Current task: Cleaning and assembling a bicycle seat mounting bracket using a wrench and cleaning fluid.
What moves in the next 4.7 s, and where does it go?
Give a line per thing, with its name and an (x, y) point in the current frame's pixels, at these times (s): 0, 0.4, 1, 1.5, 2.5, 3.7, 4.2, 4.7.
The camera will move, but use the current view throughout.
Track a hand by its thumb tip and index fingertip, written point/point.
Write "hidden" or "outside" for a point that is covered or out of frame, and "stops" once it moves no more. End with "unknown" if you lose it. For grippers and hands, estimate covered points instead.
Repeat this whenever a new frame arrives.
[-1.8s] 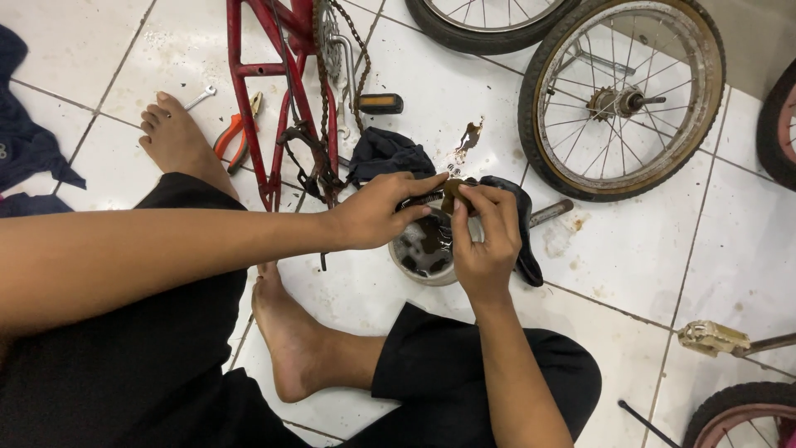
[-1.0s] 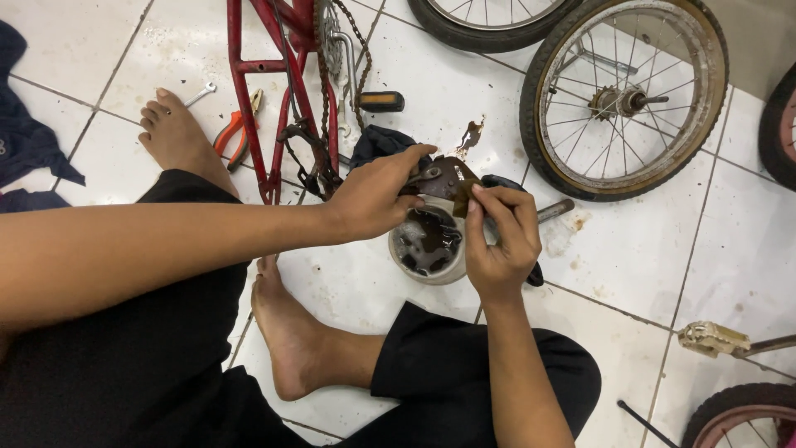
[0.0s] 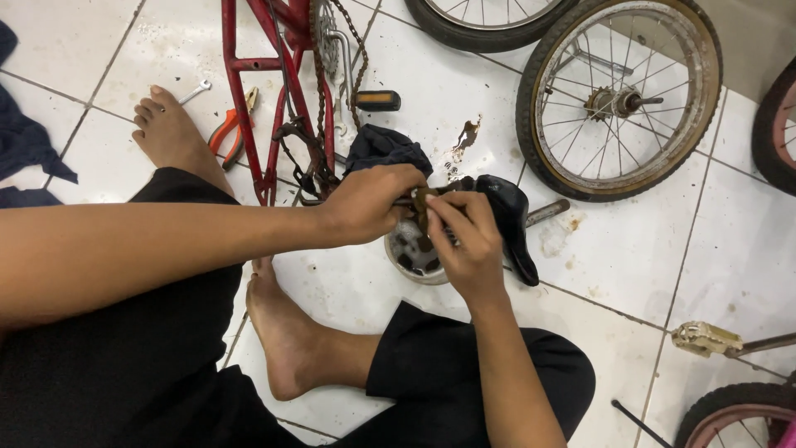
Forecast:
rusty metal kickstand with bracket plate: (405, 202) (409, 199) (406, 201) (409, 199) (414, 196) (381, 173) stops
small brown sandpaper piece: (422, 200) (442, 199) (421, 198) (443, 198) (455, 194) hidden (433, 221) (438, 217)
left hand: (408, 207)/(423, 188) (408, 211)/(415, 195) (408, 210)/(417, 192) (407, 210)/(416, 188) (406, 209)/(412, 190) (382, 163)/(395, 159) (387, 154)/(393, 158) (385, 149)/(391, 159)
right hand: (432, 206)/(428, 197) (450, 202)/(445, 193) (429, 207)/(422, 200) (463, 197)/(459, 188) (468, 196)/(463, 187) (418, 249)/(410, 233) (431, 227)/(429, 213) (428, 219)/(428, 209)

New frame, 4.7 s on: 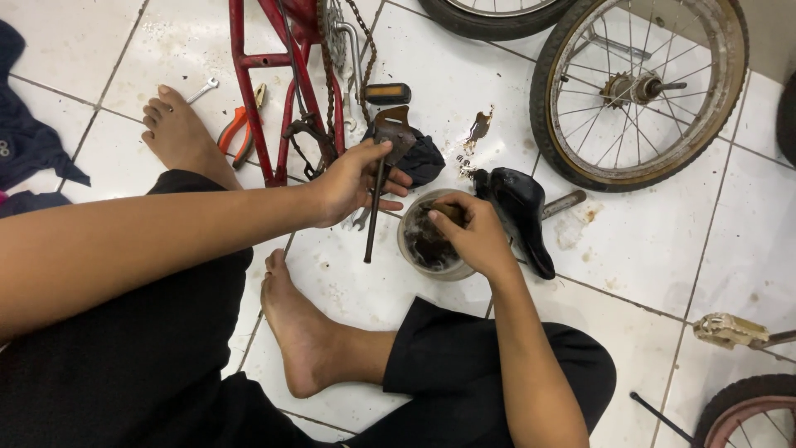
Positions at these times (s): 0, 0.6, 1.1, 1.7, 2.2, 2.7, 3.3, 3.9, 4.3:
small brown sandpaper piece: (445, 213) (453, 213) (452, 214) (448, 214) (432, 227) (427, 239) (430, 228) hidden hidden
right hand: (435, 216)/(435, 205) (443, 216)/(440, 206) (439, 214)/(441, 207) (439, 209)/(428, 208) (422, 227)/(419, 222) (418, 233)/(411, 230) (424, 227)/(416, 224) (422, 249)/(417, 225) (421, 223)/(414, 218)

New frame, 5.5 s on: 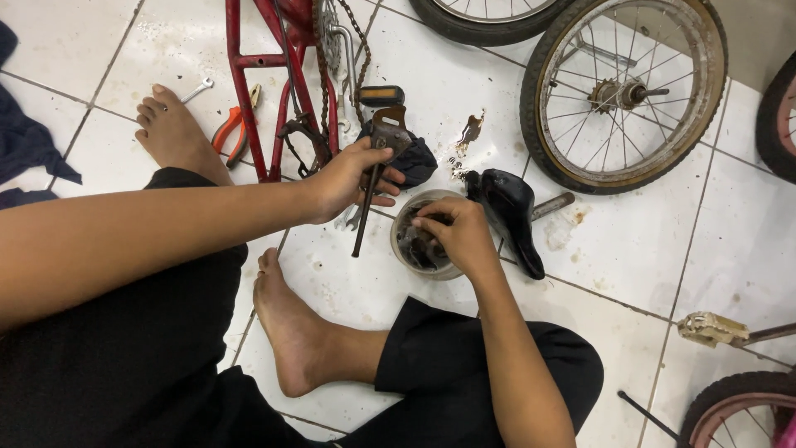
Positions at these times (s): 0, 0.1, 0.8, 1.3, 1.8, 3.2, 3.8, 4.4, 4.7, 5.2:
rusty metal kickstand with bracket plate: (377, 168) (376, 169) (377, 169) (379, 170) (378, 170) (379, 171) (379, 172) (379, 173) (385, 178) (389, 182)
small brown sandpaper piece: (432, 223) (432, 223) (430, 224) (425, 225) (429, 218) (457, 203) (455, 204) (444, 212) (435, 211) (434, 211)
left hand: (390, 152)/(393, 154) (388, 152)/(392, 155) (390, 152)/(393, 153) (391, 154)/(395, 157) (391, 154)/(394, 156) (392, 155)/(395, 157) (392, 155)/(395, 156) (393, 155)/(397, 158) (398, 160)/(404, 164) (402, 163)/(407, 167)
right hand: (417, 223)/(416, 217) (417, 225)/(417, 218) (435, 229)/(425, 217) (435, 228)/(421, 224) (445, 216)/(423, 202) (451, 209)/(454, 201) (456, 215)/(449, 199) (448, 225)/(436, 204) (433, 225)/(431, 189) (441, 214)/(431, 210)

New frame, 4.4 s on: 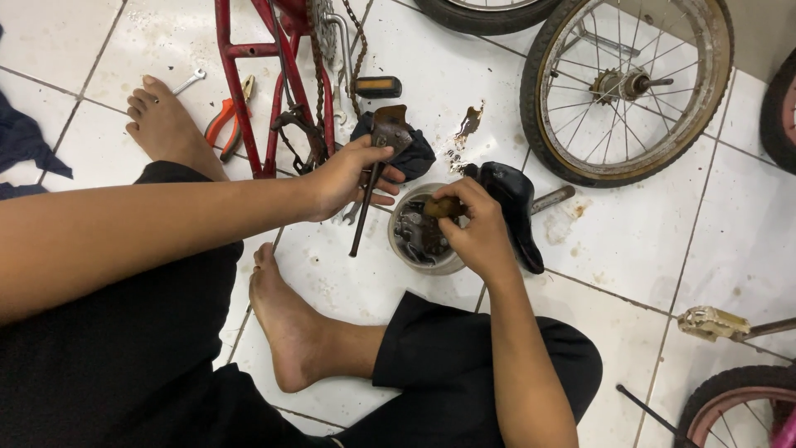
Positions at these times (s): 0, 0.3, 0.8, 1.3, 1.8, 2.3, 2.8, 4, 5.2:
rusty metal kickstand with bracket plate: (377, 168) (383, 173) (387, 177) (386, 177) (385, 176) (386, 177) (397, 181) (415, 193) (415, 186)
small brown sandpaper piece: (443, 208) (434, 207) (433, 206) (441, 212) (445, 216) (433, 213) (432, 193) (411, 200) (411, 195)
left hand: (391, 149)/(395, 152) (396, 154)/(402, 159) (400, 158)/(406, 161) (396, 158)/(406, 163) (392, 158)/(408, 163) (391, 160)/(406, 165) (405, 167)/(418, 169) (425, 177)/(437, 175) (423, 176)/(433, 173)
right hand: (446, 221)/(434, 199) (432, 221)/(429, 184) (440, 210)/(430, 205) (432, 220)/(430, 207) (437, 222)/(433, 211) (435, 216)/(436, 211) (428, 200)/(442, 185) (416, 204)/(414, 201) (417, 199)/(417, 197)

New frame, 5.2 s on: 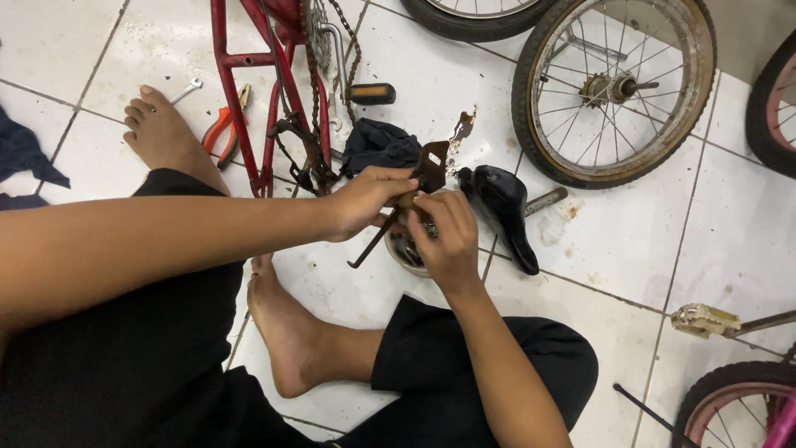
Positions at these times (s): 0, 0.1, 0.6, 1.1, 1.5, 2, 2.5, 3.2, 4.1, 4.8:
rusty metal kickstand with bracket plate: (412, 192) (411, 193) (411, 193) (407, 178) (410, 180) (400, 159) (386, 144) (384, 151) (407, 199) (421, 194)
small brown sandpaper piece: (408, 200) (405, 203) (395, 215) (381, 234) (389, 224) (375, 240) (374, 242) (383, 243) (411, 200) (457, 189)
left hand: (419, 182)/(429, 179) (418, 181)/(428, 179) (416, 179)/(423, 174) (415, 158)/(423, 149) (416, 159)/(426, 151) (401, 139)/(414, 129) (380, 117)/(398, 114) (378, 131)/(395, 133) (422, 178)/(435, 180) (424, 190)/(433, 186)
right hand: (413, 205)/(413, 203) (411, 209)/(411, 206) (399, 221)/(402, 218) (380, 239)/(385, 237) (389, 228)/(393, 227) (379, 246)/(380, 245) (382, 243)/(377, 247) (384, 248)/(387, 247) (416, 205)/(416, 203) (459, 190)/(467, 192)

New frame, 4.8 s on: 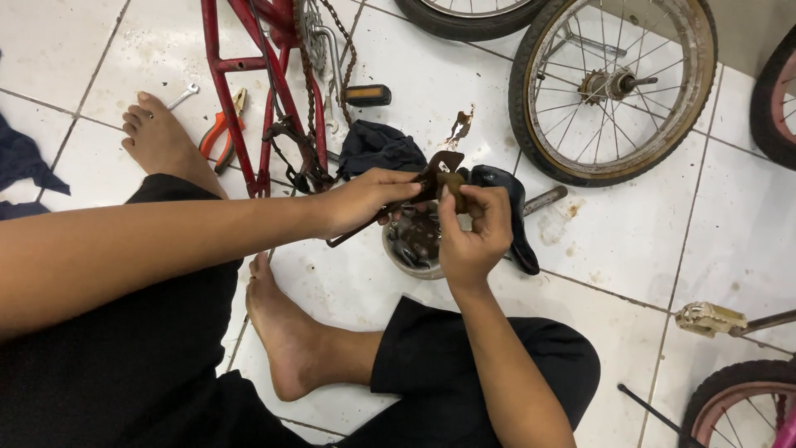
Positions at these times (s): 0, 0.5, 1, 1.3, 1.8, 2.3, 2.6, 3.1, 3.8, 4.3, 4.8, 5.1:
rusty metal kickstand with bracket plate: (415, 192) (414, 172) (413, 196) (411, 195) (412, 201) (415, 206) (417, 206) (410, 200) (404, 197) stops
small brown sandpaper piece: (450, 185) (446, 183) (440, 190) (440, 185) (432, 186) (437, 182) (461, 178) (444, 180) (466, 175) (459, 180) (430, 198) (444, 191)
left hand: (418, 187)/(428, 183) (408, 175)/(421, 160) (403, 197)/(418, 186) (401, 191)/(417, 184) (406, 199)/(423, 193) (409, 208)/(426, 199) (404, 204)/(420, 194) (400, 203)/(416, 193) (397, 196)/(413, 184) (397, 195)/(416, 192) (401, 197)/(419, 186) (398, 194)/(411, 183)
right hand: (453, 187)/(460, 188) (449, 186)/(457, 181) (439, 191)/(440, 185) (441, 192)/(444, 180) (434, 188)/(439, 181) (440, 183)/(445, 177) (465, 178)/(470, 174) (452, 180)/(456, 177) (473, 176)/(476, 174) (466, 181)/(474, 183) (435, 194)/(443, 196) (448, 189)/(456, 190)

